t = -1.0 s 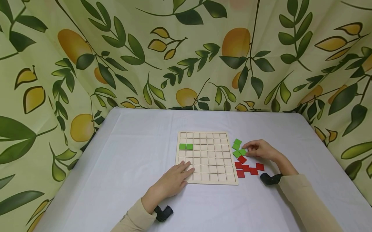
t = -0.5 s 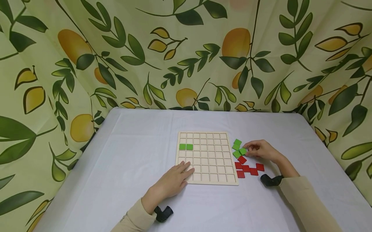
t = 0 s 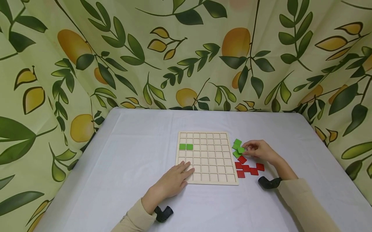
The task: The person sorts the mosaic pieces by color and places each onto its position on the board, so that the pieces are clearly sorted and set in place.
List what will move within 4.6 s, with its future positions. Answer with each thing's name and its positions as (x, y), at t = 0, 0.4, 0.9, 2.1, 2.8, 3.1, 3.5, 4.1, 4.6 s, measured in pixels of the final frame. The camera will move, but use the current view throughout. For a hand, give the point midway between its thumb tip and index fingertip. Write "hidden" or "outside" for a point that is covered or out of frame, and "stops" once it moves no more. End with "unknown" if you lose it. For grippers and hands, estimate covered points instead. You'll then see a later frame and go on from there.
green square tile: (241, 150) (240, 151) (235, 152) (229, 152) (225, 151) (223, 151) (221, 150) (217, 148) (214, 147)
right hand: (245, 151) (244, 152) (240, 153) (233, 153) (230, 153) (228, 152) (226, 151) (222, 150) (218, 149)

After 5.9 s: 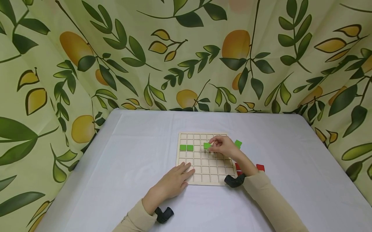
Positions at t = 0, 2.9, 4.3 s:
green square tile: (207, 146) (197, 148) (197, 148)
right hand: (211, 148) (200, 149) (209, 151)

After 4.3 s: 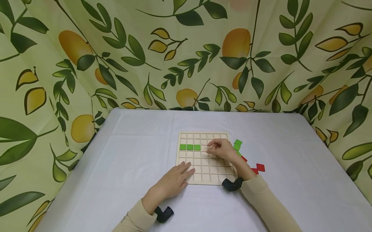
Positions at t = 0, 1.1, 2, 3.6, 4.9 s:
right hand: (210, 150) (222, 150) (232, 150) (240, 156) (242, 157)

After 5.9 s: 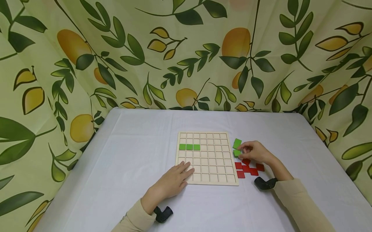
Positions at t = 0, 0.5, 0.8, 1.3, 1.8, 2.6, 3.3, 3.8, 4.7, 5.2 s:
green square tile: (237, 153) (235, 151) (233, 151) (231, 150) (229, 149) (222, 148) (217, 147) (214, 147) (210, 146) (208, 147)
right hand: (241, 155) (239, 154) (238, 154) (235, 153) (232, 151) (226, 150) (221, 150) (217, 149) (212, 148) (210, 149)

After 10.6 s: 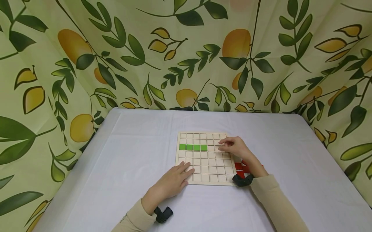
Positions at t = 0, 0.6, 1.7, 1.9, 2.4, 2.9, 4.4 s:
right hand: (221, 147) (228, 147) (240, 149) stops

